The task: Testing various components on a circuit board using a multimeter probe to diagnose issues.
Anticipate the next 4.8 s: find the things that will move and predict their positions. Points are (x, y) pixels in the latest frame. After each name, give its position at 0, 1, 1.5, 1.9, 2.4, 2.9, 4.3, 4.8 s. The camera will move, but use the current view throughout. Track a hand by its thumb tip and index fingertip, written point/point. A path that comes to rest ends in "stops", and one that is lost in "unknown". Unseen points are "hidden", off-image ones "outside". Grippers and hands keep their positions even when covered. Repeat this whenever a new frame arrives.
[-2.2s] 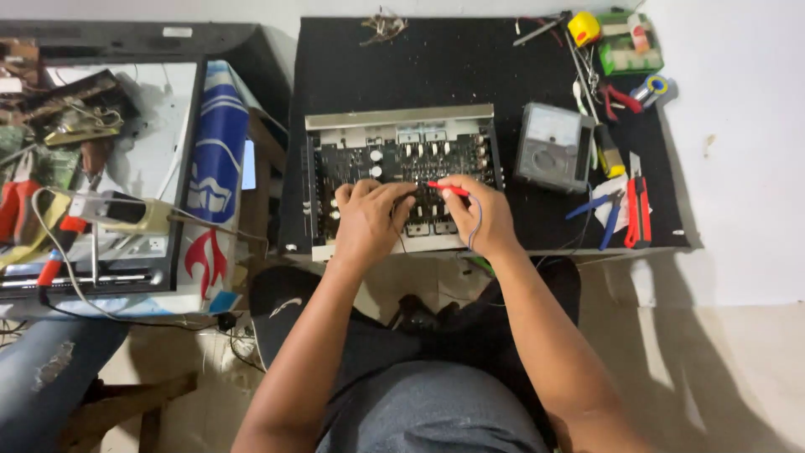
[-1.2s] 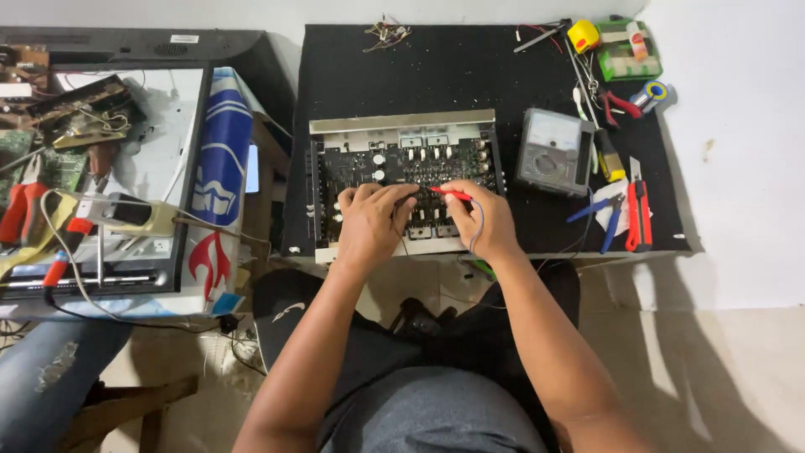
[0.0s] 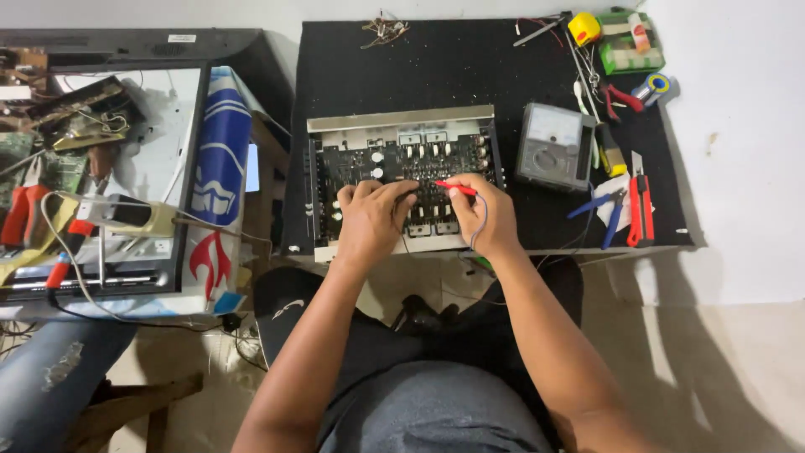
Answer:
black multimeter probe: (405, 195) (406, 198) (406, 201) (407, 201) (408, 201) hidden (375, 189) (380, 189)
left hand: (412, 196)/(412, 187) (415, 199)/(415, 190) (415, 203)/(417, 191) (416, 201)/(419, 190) (417, 200)/(418, 191) (417, 201)/(419, 189) (390, 188)/(385, 178) (393, 191)/(388, 185)

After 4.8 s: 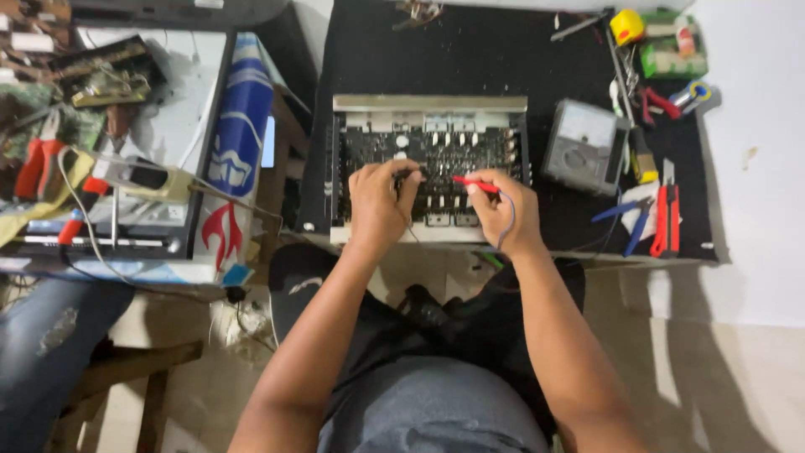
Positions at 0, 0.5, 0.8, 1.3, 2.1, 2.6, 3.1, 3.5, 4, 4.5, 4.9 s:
red multimeter probe: (477, 184) (464, 183) (463, 186) (463, 189) (457, 181) (490, 190) (490, 191) (498, 184) (497, 184) (483, 185) (487, 185)
black multimeter probe: (404, 175) (409, 177) (412, 179) (411, 180) (411, 179) (411, 178) (404, 182) (384, 183) (380, 177) (385, 175) (401, 183)
left hand: (417, 177)/(412, 171) (422, 180)/(420, 173) (424, 181)/(422, 172) (423, 182)/(420, 174) (418, 175)/(417, 178) (419, 182)/(416, 171) (413, 184)/(411, 180) (393, 183)/(397, 180) (382, 173)/(390, 162) (397, 170)/(401, 162) (415, 178)/(418, 170)
right hand: (472, 188)/(469, 182) (459, 189)/(454, 178) (461, 192)/(454, 181) (462, 195)/(455, 184) (454, 189)/(448, 175) (475, 187)/(483, 190) (482, 195)/(482, 183) (489, 181)/(488, 183) (487, 181)/(484, 179) (465, 186)/(466, 183) (474, 188)/(475, 181)

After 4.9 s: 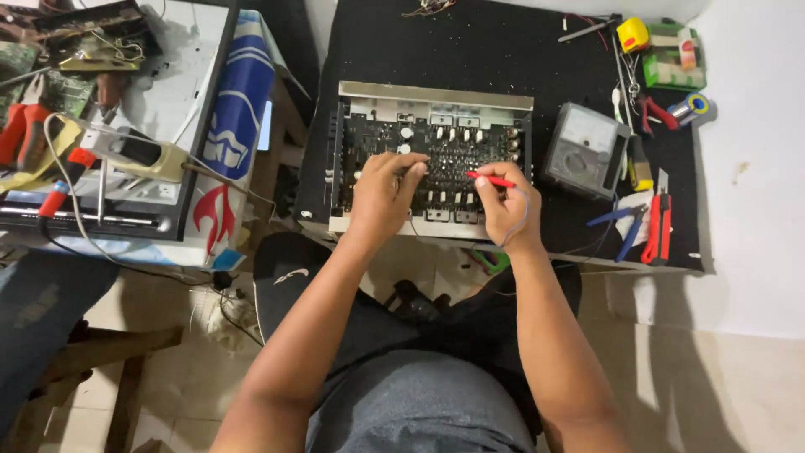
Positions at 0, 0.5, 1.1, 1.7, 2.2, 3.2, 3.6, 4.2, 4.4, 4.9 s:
red multimeter probe: (492, 179) (515, 178) (494, 180) (499, 179) (496, 184) (488, 191) stops
black multimeter probe: (405, 171) (438, 172) (419, 184) (416, 184) (414, 187) (352, 169) (355, 165) (350, 142) stops
left hand: (420, 167)/(423, 159) (451, 172)/(454, 164) (427, 187)/(434, 177) (424, 186)/(432, 178) (421, 190)/(431, 183) (364, 163)/(364, 154) (374, 161)/(370, 154) (366, 134)/(363, 129) stops
right hand: (478, 181)/(479, 174) (502, 177)/(501, 178) (483, 184)/(483, 177) (483, 179)/(486, 177) (482, 179)/(486, 177) (480, 192)/(481, 186) (480, 186)/(477, 180) (485, 189)/(481, 184) stops

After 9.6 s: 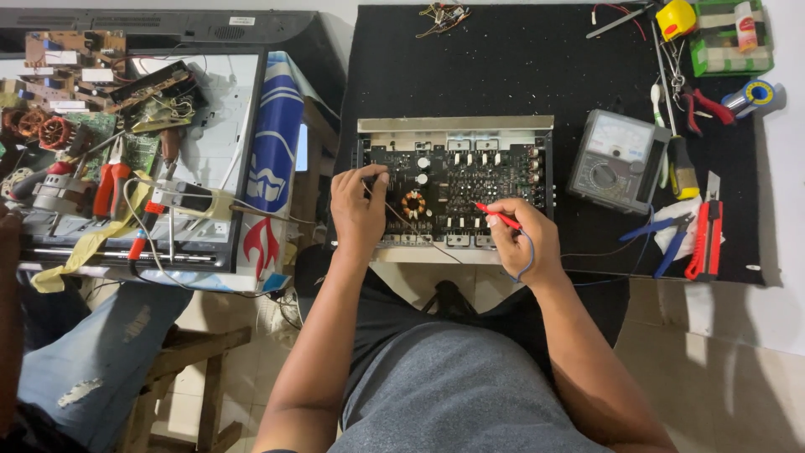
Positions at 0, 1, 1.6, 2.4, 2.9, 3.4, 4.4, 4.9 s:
left hand: (382, 175)/(384, 170) (386, 175)/(385, 168) (390, 173)/(387, 168) (391, 178)/(388, 172) (390, 176)/(388, 168) (400, 184)/(394, 174) (392, 177)/(390, 174) (394, 178)/(392, 176)

